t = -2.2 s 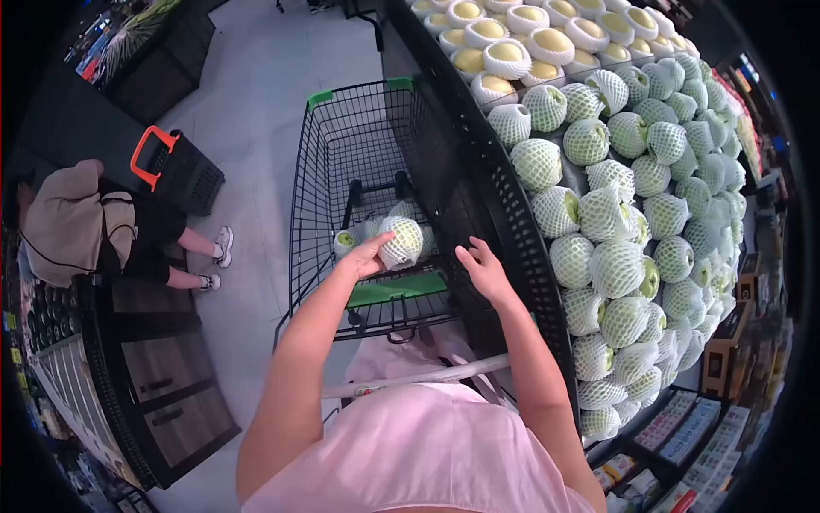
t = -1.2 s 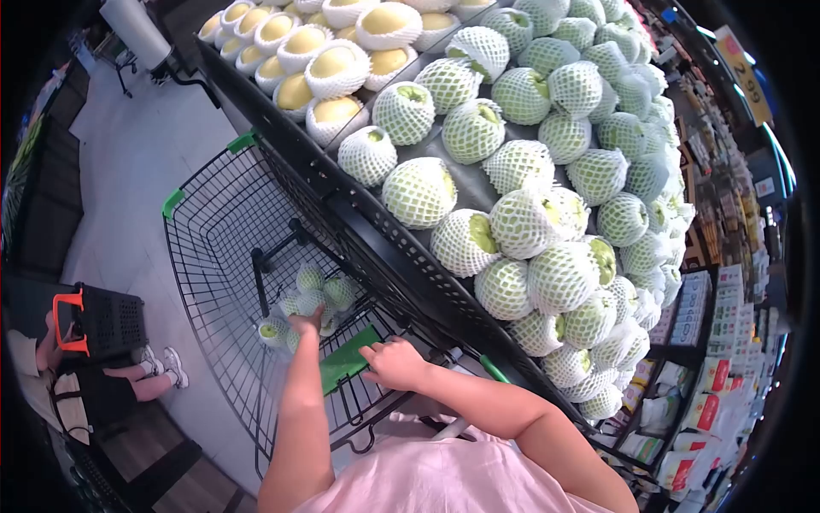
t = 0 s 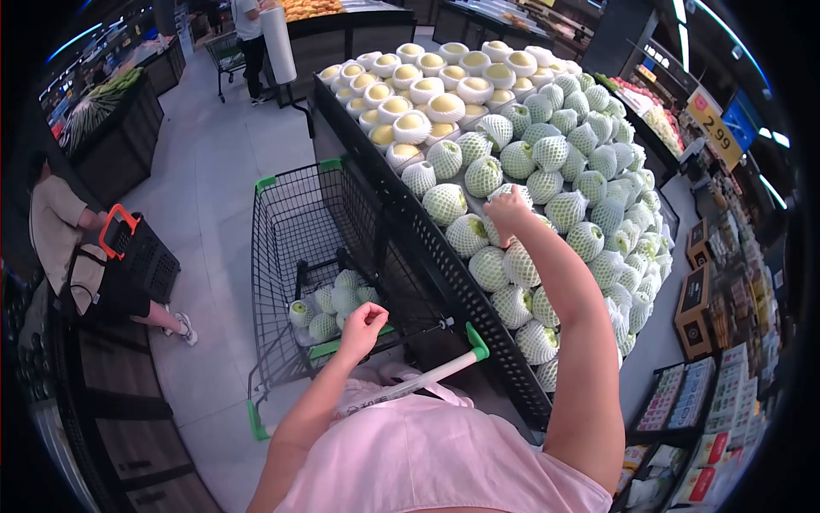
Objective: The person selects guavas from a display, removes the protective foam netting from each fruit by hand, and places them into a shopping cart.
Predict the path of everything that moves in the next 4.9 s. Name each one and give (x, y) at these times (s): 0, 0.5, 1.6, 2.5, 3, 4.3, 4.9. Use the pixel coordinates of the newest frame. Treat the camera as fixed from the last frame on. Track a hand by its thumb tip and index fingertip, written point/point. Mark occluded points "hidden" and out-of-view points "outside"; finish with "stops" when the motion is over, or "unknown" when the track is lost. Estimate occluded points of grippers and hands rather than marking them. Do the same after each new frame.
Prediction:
large green guava: (505, 214) (411, 258) (328, 297) (344, 297) (327, 302) (350, 316) (348, 299)
white foam net sleeve: (505, 214) (413, 272) (327, 297) (353, 301) (327, 302) (348, 317) (345, 300)
left hand: (385, 315)/(385, 315) (362, 293)/(392, 293) (316, 302)/(322, 289) (351, 330)/(312, 285) (330, 311)/(324, 288) (353, 340)/(344, 301) (335, 309)/(318, 307)
right hand: (509, 246)/(493, 212) (433, 284)/(410, 227) (352, 313)/(358, 296) (366, 289)/(346, 291) (368, 283)/(336, 310) (356, 332)/(352, 301) (359, 309)/(353, 286)

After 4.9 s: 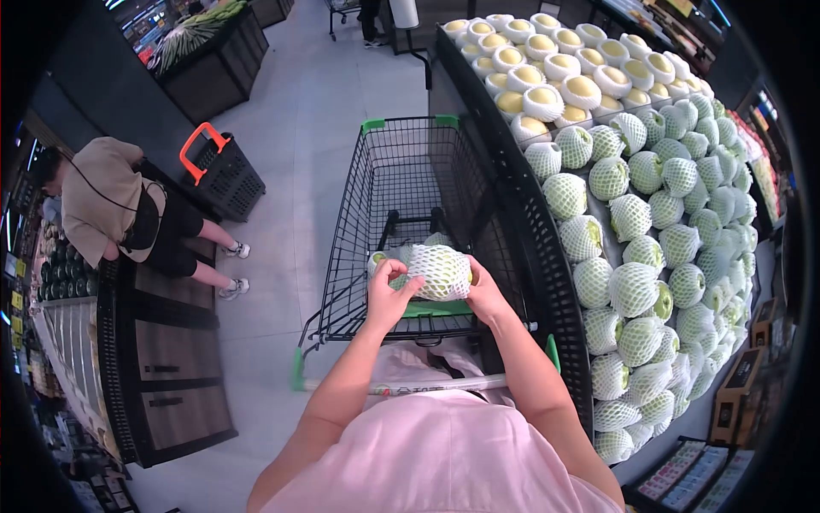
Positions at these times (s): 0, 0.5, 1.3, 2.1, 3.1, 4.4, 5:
large green guava: (441, 273) (443, 270) (443, 268) (450, 271) (475, 267) (487, 262) (483, 264)
white foam net sleeve: (437, 273) (435, 270) (428, 266) (424, 267) (410, 267) (432, 267) (429, 270)
left hand: (424, 281)/(405, 273) (409, 267)/(405, 273) (393, 263)/(393, 268) (390, 263)/(389, 269) (373, 258)/(375, 263) (410, 284)/(419, 273) (429, 299)/(410, 257)
right hand: (449, 287)/(449, 259) (450, 283)/(453, 255) (452, 285)/(455, 253) (464, 278)/(454, 256) (511, 260)/(464, 248) (523, 260)/(482, 242) (516, 259)/(478, 244)

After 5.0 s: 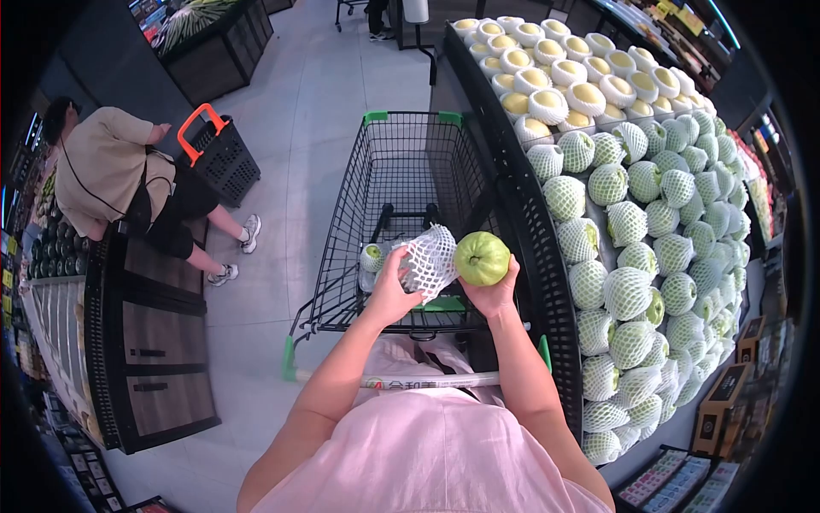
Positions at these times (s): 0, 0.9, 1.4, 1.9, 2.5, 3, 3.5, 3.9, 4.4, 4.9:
large green guava: (482, 259) (489, 268) (480, 255) (457, 265) (445, 269) (448, 267) (454, 263) (444, 273) (442, 280) (402, 251)
white foam net sleeve: (428, 262) (408, 251) (420, 260) (416, 270) (411, 272) (422, 275) (413, 264) (417, 275) (422, 273) (428, 272)
left hand: (427, 292)/(410, 248) (379, 263)/(391, 246) (391, 271)/(400, 254) (401, 274)/(408, 259) (407, 271)/(384, 254) (445, 311)/(418, 241) (429, 306)/(391, 232) (432, 305)/(420, 251) (439, 311)/(434, 251) (394, 255)/(415, 250)
right hand: (516, 256)/(478, 239) (528, 265)/(476, 242) (510, 260)/(483, 239) (467, 266)/(461, 249) (465, 259)/(444, 256) (462, 261)/(452, 256) (473, 256)/(456, 250) (454, 269)/(449, 259) (436, 287)/(448, 262) (475, 259)/(475, 261)

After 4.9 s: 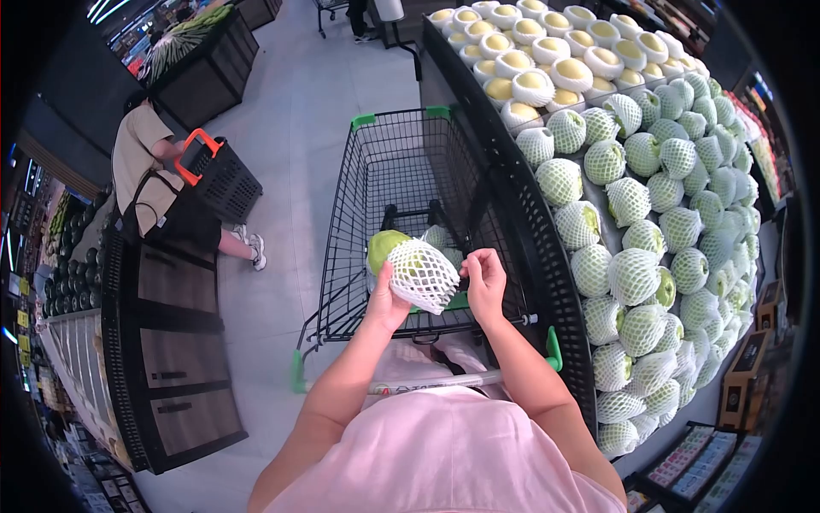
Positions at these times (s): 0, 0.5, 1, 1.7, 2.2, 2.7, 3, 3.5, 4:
large green guava: (393, 256) (394, 257) (398, 259) (383, 258) (403, 264) (416, 268) (434, 275) (450, 269) (449, 284)
white foam net sleeve: (422, 274) (424, 266) (438, 269) (444, 267) (444, 274) (453, 267) (441, 249) (422, 257) (421, 276)
left hand: (385, 262)/(408, 253) (389, 264)/(400, 250) (404, 272)/(403, 249) (366, 262)/(386, 250) (393, 267)/(409, 257) (441, 287)/(399, 252) (446, 294)/(428, 261) (395, 272)/(386, 243) (409, 269)/(427, 263)
right hand: (469, 257)/(469, 259) (441, 285)/(450, 261) (436, 287)/(437, 260) (447, 288)/(448, 260) (440, 299)/(443, 259) (470, 264)/(446, 253) (431, 294)/(440, 254) (466, 283)/(450, 250) (474, 296)/(442, 262)

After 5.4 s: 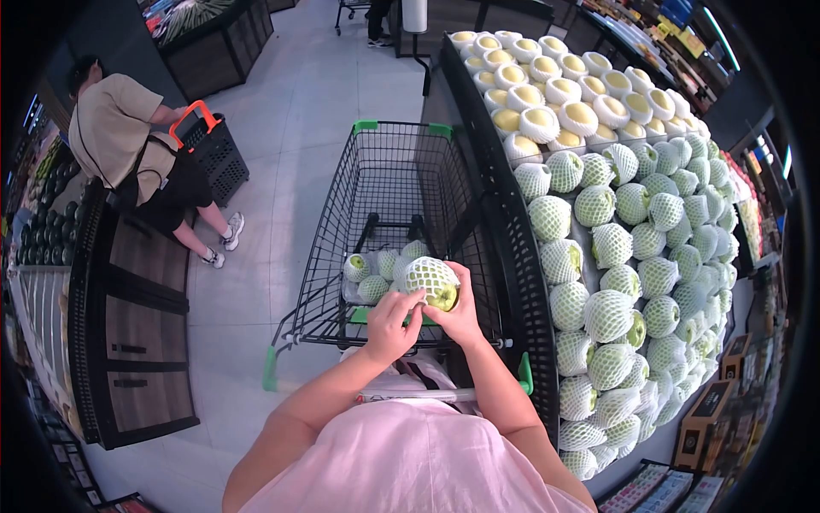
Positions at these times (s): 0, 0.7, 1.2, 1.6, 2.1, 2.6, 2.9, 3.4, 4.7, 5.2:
large green guava: (432, 283) (441, 275) (442, 276) (445, 275) (409, 279) (409, 277) (409, 279) (412, 280) (449, 274) (405, 275)
white foam net sleeve: (428, 277) (437, 272) (437, 275) (440, 275) (409, 283) (400, 283) (400, 284) (405, 284) (446, 274) (405, 275)
left hand: (419, 310)/(420, 292) (423, 302)/(409, 300) (422, 308)/(409, 302) (410, 290)/(414, 294) (418, 308)/(408, 264) (415, 308)/(385, 258) (414, 307)/(387, 257) (420, 306)/(394, 259) (429, 316)/(396, 264) (409, 291)/(410, 267)
right hand: (422, 308)/(445, 264) (440, 292)/(457, 260) (437, 293)/(459, 261) (429, 297)/(462, 258) (410, 320)/(423, 286) (443, 292)/(439, 282) (428, 304)/(437, 294) (424, 309)/(437, 301) (469, 281)/(445, 263) (439, 282)/(427, 274)

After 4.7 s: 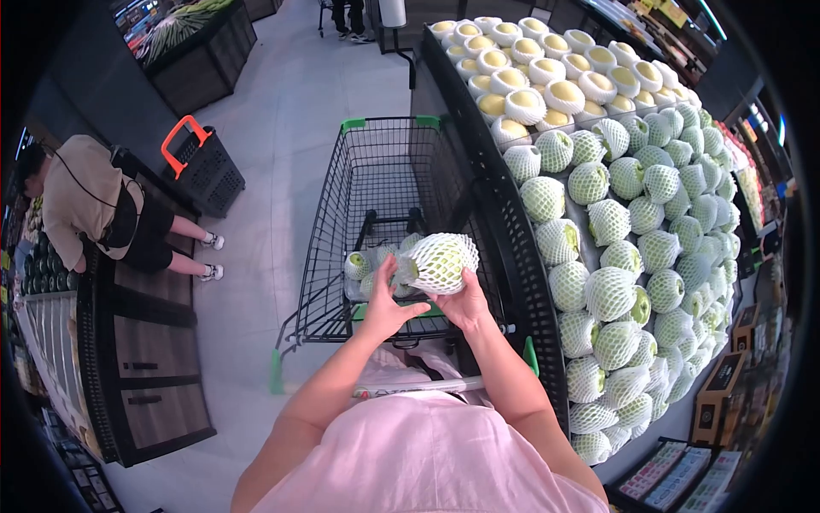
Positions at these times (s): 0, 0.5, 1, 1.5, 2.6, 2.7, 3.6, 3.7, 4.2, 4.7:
large green guava: (442, 263) (399, 267) (408, 281) (368, 258) (385, 289) (392, 287) hidden hidden hidden hidden
white foam net sleeve: (439, 263) (399, 267) (405, 271) (368, 258) (385, 289) (392, 287) hidden hidden hidden hidden
guava in white foam net: (611, 292) (611, 292) (611, 292) (611, 292) (611, 292) (611, 292) (609, 293) (618, 284) (443, 314) (421, 300)
left hand: (427, 307)/(390, 257) (403, 283)/(404, 259) (388, 268)/(413, 267) (380, 269)/(369, 260) (398, 287)/(379, 265) (406, 276)/(395, 257) (444, 317)/(445, 297) (444, 316)/(445, 297) (410, 276)/(450, 283) (391, 273)/(427, 277)
right hand: (463, 268)/(439, 252) (433, 272)/(422, 265) (434, 279)/(430, 272) (459, 260)/(464, 246) (461, 270)/(470, 251) (512, 277)/(532, 245) (607, 322)/(605, 273) (608, 314)/(617, 260) (451, 342)/(472, 280) (578, 259)/(585, 256)

